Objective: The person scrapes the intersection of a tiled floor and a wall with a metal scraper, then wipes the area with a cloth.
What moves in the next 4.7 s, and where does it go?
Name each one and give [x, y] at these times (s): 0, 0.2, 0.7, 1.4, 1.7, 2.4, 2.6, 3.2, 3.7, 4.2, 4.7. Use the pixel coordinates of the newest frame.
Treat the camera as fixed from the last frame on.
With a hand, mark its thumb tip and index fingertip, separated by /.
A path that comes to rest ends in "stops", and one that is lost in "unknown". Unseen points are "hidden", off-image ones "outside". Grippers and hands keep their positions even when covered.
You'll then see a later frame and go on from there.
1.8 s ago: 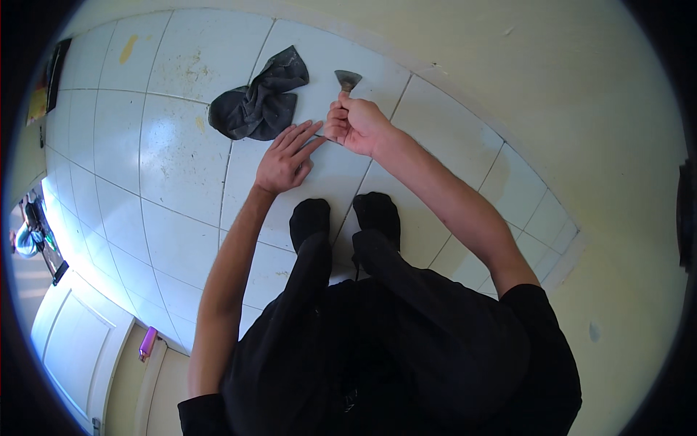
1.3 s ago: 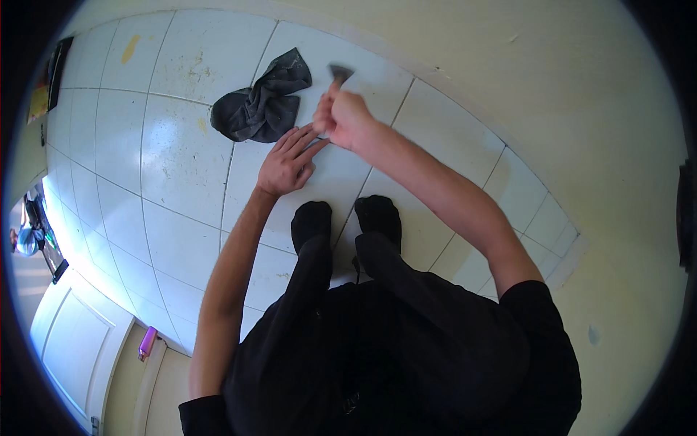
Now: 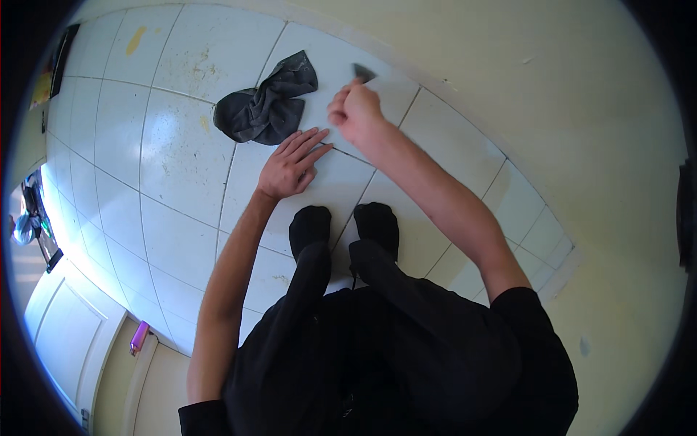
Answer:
metal scraper: [362, 75] [363, 79] [361, 82] [363, 75] [360, 84] [314, 57] [328, 43] [302, 39] [305, 36] [288, 34] [304, 32]
right hand: [358, 73]/[350, 91] [360, 80]/[351, 95] [359, 84]/[357, 98] [360, 77]/[356, 91] [361, 79]/[360, 95] [302, 66]/[300, 67] [301, 61]/[300, 57] [284, 47]/[282, 46] [279, 51]/[277, 47] [273, 50]/[271, 45] [282, 43]/[279, 41]

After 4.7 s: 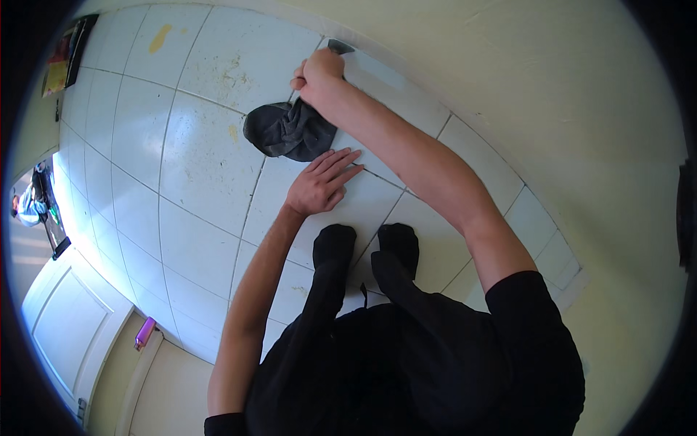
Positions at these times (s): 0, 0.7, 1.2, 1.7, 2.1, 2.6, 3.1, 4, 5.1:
metal scraper: [339, 48] [350, 52] [364, 88] [448, 134] [406, 95] [381, 75] [403, 89] [379, 76] [431, 106]
right hand: [315, 58]/[313, 56] [322, 60]/[321, 59] [365, 105]/[361, 116] [465, 158]/[456, 137] [439, 122]/[417, 94] [407, 97]/[395, 75] [421, 109]/[413, 90] [390, 93]/[386, 75] [440, 126]/[437, 107]

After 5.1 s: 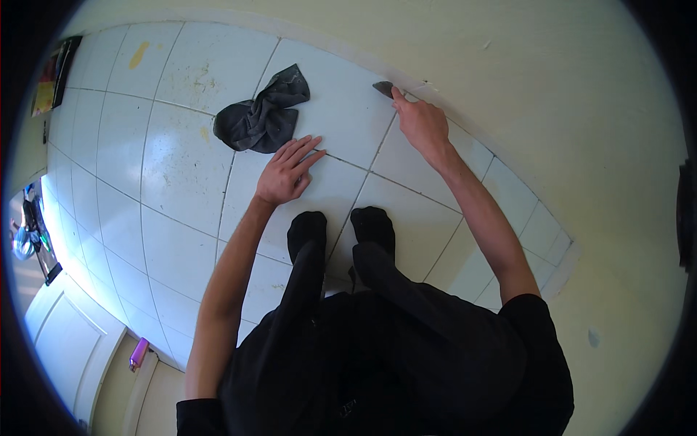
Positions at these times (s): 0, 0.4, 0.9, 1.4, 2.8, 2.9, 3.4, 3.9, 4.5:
metal scraper: [387, 90] [348, 73] [302, 58] [291, 52] [303, 57] [298, 55] [292, 54] [283, 47] [293, 51]
right hand: [397, 107]/[393, 91] [363, 88]/[354, 73] [322, 73]/[315, 55] [309, 61]/[305, 51] [326, 78]/[314, 57] [319, 77]/[308, 56] [307, 73]/[302, 59] [294, 66]/[291, 55] [304, 68]/[298, 53]

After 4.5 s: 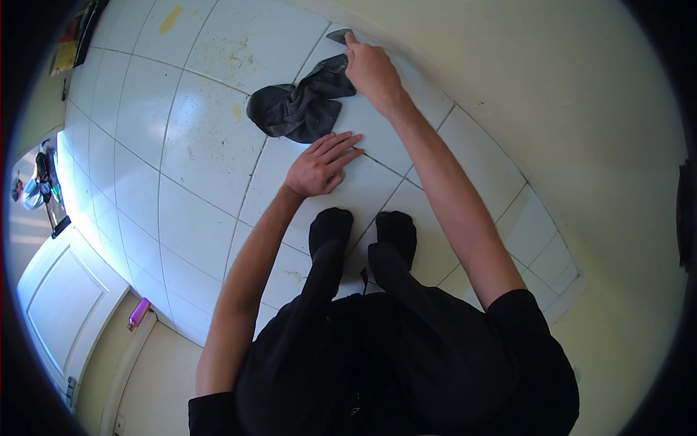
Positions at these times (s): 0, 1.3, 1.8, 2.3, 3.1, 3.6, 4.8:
metal scraper: [342, 38] [333, 35] [338, 37] [336, 39] [333, 32] [414, 83] [423, 87]
right hand: [352, 59]/[347, 40] [343, 57]/[341, 40] [346, 49]/[346, 43] [343, 51]/[341, 38] [334, 45]/[335, 32] [418, 101]/[420, 82] [432, 103]/[431, 87]

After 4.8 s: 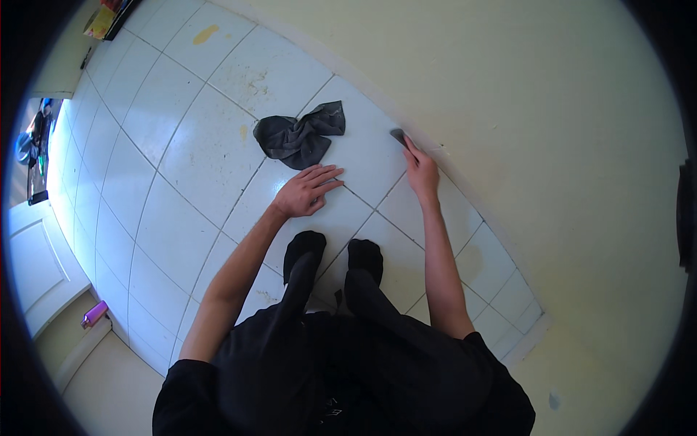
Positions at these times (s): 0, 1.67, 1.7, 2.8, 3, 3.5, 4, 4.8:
metal scraper: [400, 137] [396, 143] [393, 139] [422, 171] [402, 145] [359, 107] [385, 132] [380, 115]
right hand: [406, 151]/[407, 138] [402, 156]/[408, 148] [397, 151]/[404, 143] [424, 187]/[429, 182] [406, 157]/[410, 152] [359, 119]/[360, 121] [388, 143]/[381, 145] [390, 126]/[381, 133]

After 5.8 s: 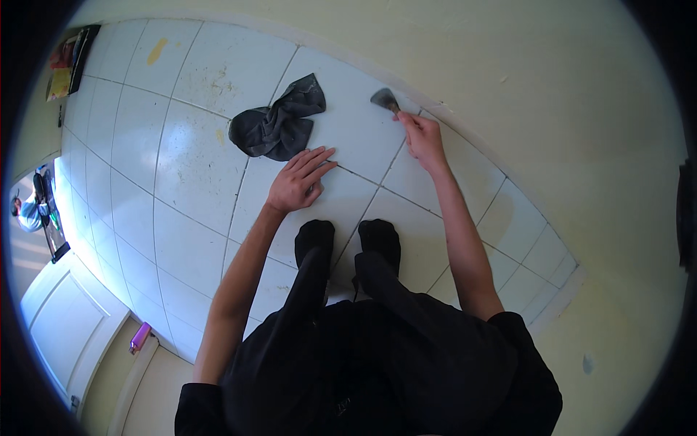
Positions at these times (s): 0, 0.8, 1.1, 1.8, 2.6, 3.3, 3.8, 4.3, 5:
metal scraper: [388, 102] [387, 95] [417, 116] [408, 111] [336, 69] [436, 155] [439, 171] stops
dark gray cloth: [278, 124] [278, 124] [278, 124] [278, 124] [278, 124] [278, 124] [284, 117] [71, 137] [148, 144]
left hand: [315, 181]/[334, 163] [314, 181]/[334, 163] [315, 179]/[334, 162] [315, 180]/[335, 163] [316, 181]/[335, 164] [305, 132]/[306, 113] [266, 98]/[259, 98] unknown
right hand: [399, 113]/[393, 121] [396, 106]/[394, 120] [426, 124]/[422, 135] [420, 121]/[415, 135] [348, 75]/[350, 93] [440, 171]/[440, 181] [447, 186]/[453, 178] [446, 186]/[452, 177] [440, 170]/[447, 155]

